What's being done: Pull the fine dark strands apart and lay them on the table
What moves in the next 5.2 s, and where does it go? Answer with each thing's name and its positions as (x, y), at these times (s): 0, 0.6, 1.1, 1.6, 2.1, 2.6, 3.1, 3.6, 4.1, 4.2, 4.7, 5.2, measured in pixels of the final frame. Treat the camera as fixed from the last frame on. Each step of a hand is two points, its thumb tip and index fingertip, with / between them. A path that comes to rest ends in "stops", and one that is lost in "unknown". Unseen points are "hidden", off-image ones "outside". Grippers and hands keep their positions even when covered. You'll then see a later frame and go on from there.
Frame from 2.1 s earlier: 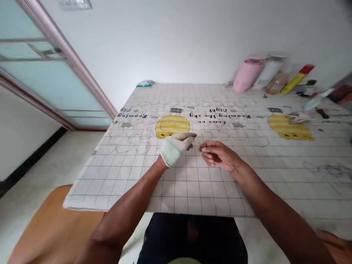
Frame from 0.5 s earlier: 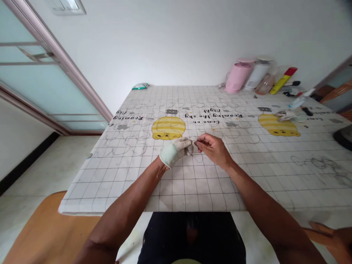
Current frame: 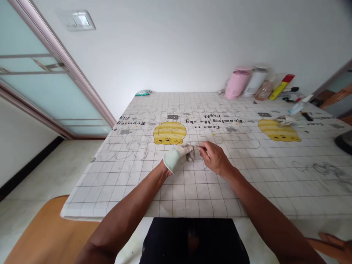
left hand: (195, 147)/(193, 153) (197, 149)/(196, 153) (197, 148)/(197, 152) (194, 146)/(193, 151) (199, 150)/(199, 153) (192, 144)/(193, 149) (192, 147)/(194, 152) (191, 152)/(190, 156) (206, 154)/(203, 160) (205, 152)/(203, 158) (204, 154)/(205, 157) (204, 157)/(203, 158)
right hand: (200, 149)/(201, 153) (198, 149)/(195, 151) (202, 149)/(196, 149) (207, 143)/(202, 144) (201, 149)/(198, 148) (198, 152)/(197, 155) (195, 155)/(193, 157) (197, 157)/(194, 163) (201, 145)/(199, 148) (201, 145)/(199, 148) (201, 144)/(200, 145) (202, 144)/(201, 145)

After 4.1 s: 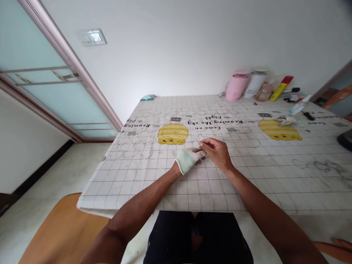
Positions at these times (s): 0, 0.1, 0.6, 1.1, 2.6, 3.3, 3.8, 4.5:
fine dark strand: (202, 148) (201, 148) (201, 147) (201, 149) (183, 164) (172, 170) (160, 151) (161, 146)
left hand: (206, 152)/(203, 158) (205, 150)/(204, 156) (204, 152)/(205, 155) (204, 154)/(204, 156) (180, 170)/(182, 175) (169, 177)/(171, 183) (159, 185)/(163, 193) (162, 188)/(163, 198)
right hand: (201, 144)/(199, 146) (201, 143)/(199, 146) (201, 143)/(200, 144) (202, 142)/(201, 144) (186, 163)/(185, 164) (178, 169)/(175, 170) (161, 149)/(162, 150) (164, 145)/(164, 144)

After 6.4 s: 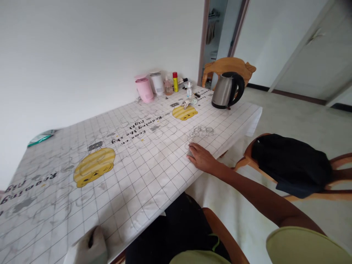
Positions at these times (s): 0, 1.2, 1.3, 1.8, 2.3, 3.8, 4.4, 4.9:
fine dark strand: hidden hidden hidden hidden hidden (194, 146) (195, 147) (186, 144)
right hand: (188, 156)/(187, 151) (207, 161)/(203, 160) (208, 161)/(204, 161) (209, 158)/(204, 153) (203, 153)/(200, 155) (200, 161)/(194, 155) (198, 166)/(191, 155) (199, 165)/(192, 156)

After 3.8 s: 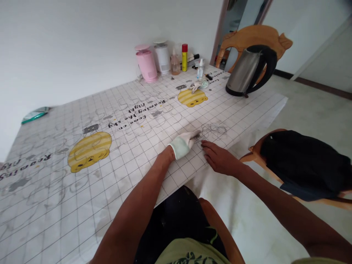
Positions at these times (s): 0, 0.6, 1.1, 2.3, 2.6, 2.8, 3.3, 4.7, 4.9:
fine dark strand: (200, 139) (202, 140) (191, 135) (174, 132) (155, 146) (142, 152) (130, 151) (109, 169) (113, 172)
left hand: (196, 141)/(197, 134) (194, 143)/(196, 141) (188, 135)/(187, 132) (167, 131)/(168, 131) (150, 140)/(153, 140) (139, 147)/(142, 147) (128, 156)/(133, 157) (106, 176)/(117, 171) (121, 181)/(128, 176)
right hand: (206, 157)/(199, 150) (203, 162)/(195, 150) (204, 161)/(197, 150) (205, 137)/(199, 129) (159, 151)/(157, 149) (141, 152)/(143, 155) (129, 152)/(130, 155) (107, 162)/(103, 166) (105, 164)/(104, 167)

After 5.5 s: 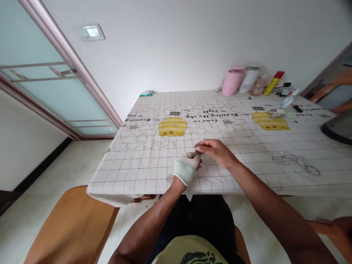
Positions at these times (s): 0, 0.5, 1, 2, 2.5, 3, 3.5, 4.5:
fine dark strand: (196, 150) (195, 150) (189, 156) (187, 160) (189, 157) (185, 161) (183, 163) (177, 151)
left hand: (200, 154)/(203, 156) (191, 156)/(193, 157) (181, 157)/(184, 158) (185, 148)/(187, 151) (191, 164)/(193, 166) (182, 166)/(184, 167) (179, 169)/(180, 165) (168, 170)/(171, 167)
right hand: (197, 148)/(196, 148) (198, 146)/(197, 147) (193, 155)/(191, 156) (188, 163)/(188, 166) (191, 154)/(189, 156) (189, 160)/(187, 165) (186, 161)/(186, 165) (178, 149)/(181, 153)

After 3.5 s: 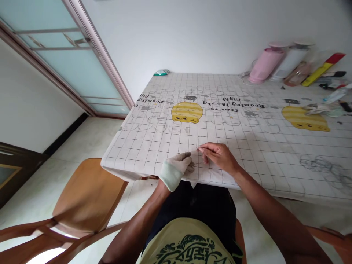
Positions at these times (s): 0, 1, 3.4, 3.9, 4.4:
fine dark strand: (196, 151) (190, 138) hidden hidden hidden
tangle of fine dark strands: (326, 169) (326, 169) (326, 169) (342, 163) (335, 160)
left hand: (190, 156)/(191, 153) (178, 156)/(181, 154) unknown
right hand: (201, 150)/(199, 154) (192, 137)/(194, 141) outside/(347, 169) outside outside

